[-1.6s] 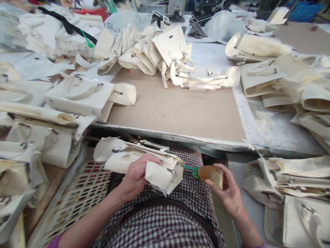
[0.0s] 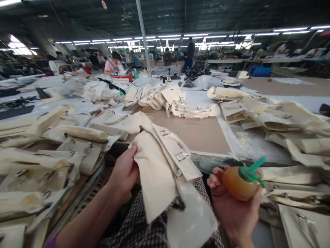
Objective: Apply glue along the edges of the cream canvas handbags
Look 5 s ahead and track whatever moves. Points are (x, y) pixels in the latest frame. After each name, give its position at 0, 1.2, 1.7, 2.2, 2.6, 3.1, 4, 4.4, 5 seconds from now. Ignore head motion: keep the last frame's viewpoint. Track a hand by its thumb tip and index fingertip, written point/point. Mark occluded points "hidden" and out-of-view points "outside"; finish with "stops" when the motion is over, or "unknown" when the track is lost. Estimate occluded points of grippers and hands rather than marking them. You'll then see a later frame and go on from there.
amber glue bottle with green nozzle: (240, 182) hidden hidden (223, 182) (214, 177) (208, 168) (207, 171) (203, 181) (204, 184)
cream canvas handbag: (162, 169) hidden (156, 172) (160, 172) (160, 175) (161, 176) stops

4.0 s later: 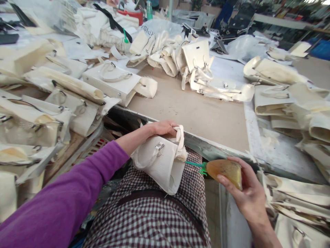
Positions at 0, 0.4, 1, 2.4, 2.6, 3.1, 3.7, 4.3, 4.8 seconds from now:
amber glue bottle with green nozzle: (223, 172) (215, 182) (215, 186) (214, 184) (214, 188) (240, 192) (209, 173) (209, 171) (211, 173)
cream canvas handbag: (161, 161) (161, 161) (161, 160) (161, 160) (161, 160) (157, 148) (152, 148) stops
left hand: (178, 138)/(180, 139) (178, 139)/(181, 139) (178, 138)/(179, 139) (178, 139)/(179, 139) (179, 139)/(179, 139) (172, 136)/(176, 142) (166, 145)/(170, 149) (163, 149)/(169, 153) (164, 149)/(169, 154)
right hand: (219, 176)/(228, 161) (212, 187)/(216, 170) (213, 192)/(217, 174) (212, 190)/(217, 173) (212, 193)/(216, 176) (241, 194)/(241, 182) (208, 174)/(215, 167) (208, 171)/(214, 164) (209, 175)/(215, 167)

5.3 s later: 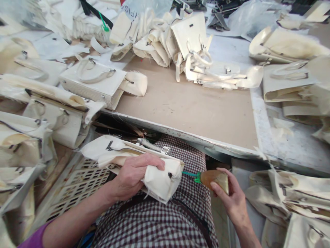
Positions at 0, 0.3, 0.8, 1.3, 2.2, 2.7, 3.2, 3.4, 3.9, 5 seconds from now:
amber glue bottle with green nozzle: (213, 180) (213, 178) (217, 188) (214, 202) (216, 202) (214, 198) (210, 195) (214, 196) hidden (268, 241)
cream canvas handbag: (139, 164) (139, 165) (139, 169) (139, 171) (142, 170) (143, 167) (143, 165) (143, 166) (140, 166) (155, 146)
left hand: (156, 170)/(163, 172) (155, 171)/(162, 174) (155, 179)/(163, 179) (156, 182)/(163, 181) (157, 180)/(164, 180) (157, 177)/(165, 178) (159, 171)/(164, 173) (158, 171)/(165, 174) (155, 158)/(162, 157) (126, 113)/(136, 111)
right hand: (212, 183)/(217, 171) (212, 180)/(218, 169) (215, 186)/(218, 176) (215, 200)/(216, 189) (217, 198)/(218, 189) (215, 195)/(217, 187) (209, 198)/(216, 187) (213, 197)/(220, 187) unknown

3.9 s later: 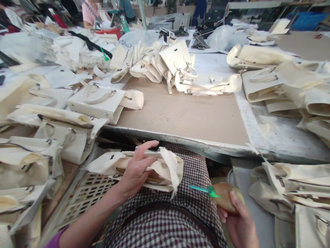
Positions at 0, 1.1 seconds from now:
cream canvas handbag: (142, 170) (154, 150)
left hand: (154, 162)/(161, 161) (127, 124)/(135, 122)

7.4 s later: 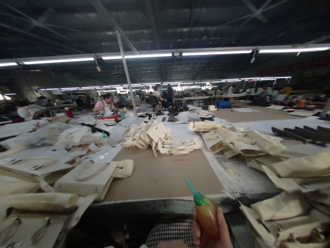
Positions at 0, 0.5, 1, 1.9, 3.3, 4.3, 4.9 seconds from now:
amber glue bottle with green nozzle: (206, 214) (228, 238) outside outside outside outside outside

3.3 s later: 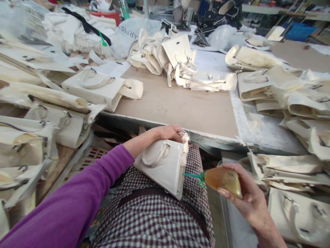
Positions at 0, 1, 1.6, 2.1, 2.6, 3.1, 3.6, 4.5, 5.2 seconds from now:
amber glue bottle with green nozzle: (222, 180) (224, 185) (224, 186) (222, 183) (222, 184) (222, 190) (222, 199) (223, 202) (270, 209)
cream canvas handbag: (162, 163) (162, 163) (162, 163) (162, 163) (162, 164) (162, 163) (162, 163) (163, 163) (158, 169)
left hand: (182, 144)/(182, 143) (182, 145)/(182, 143) (183, 145)/(183, 143) (183, 144)/(183, 143) (182, 144)/(183, 143) (184, 145)/(182, 143) (183, 145)/(182, 143) (185, 146)/(184, 144) (166, 158)/(175, 162)
right hand: (220, 188)/(224, 169) (222, 190)/(225, 171) (222, 192)/(224, 173) (219, 191)/(227, 172) (220, 194)/(227, 175) (220, 196)/(223, 175) (221, 206)/(223, 184) (221, 209)/(224, 188) (282, 215)/(270, 192)

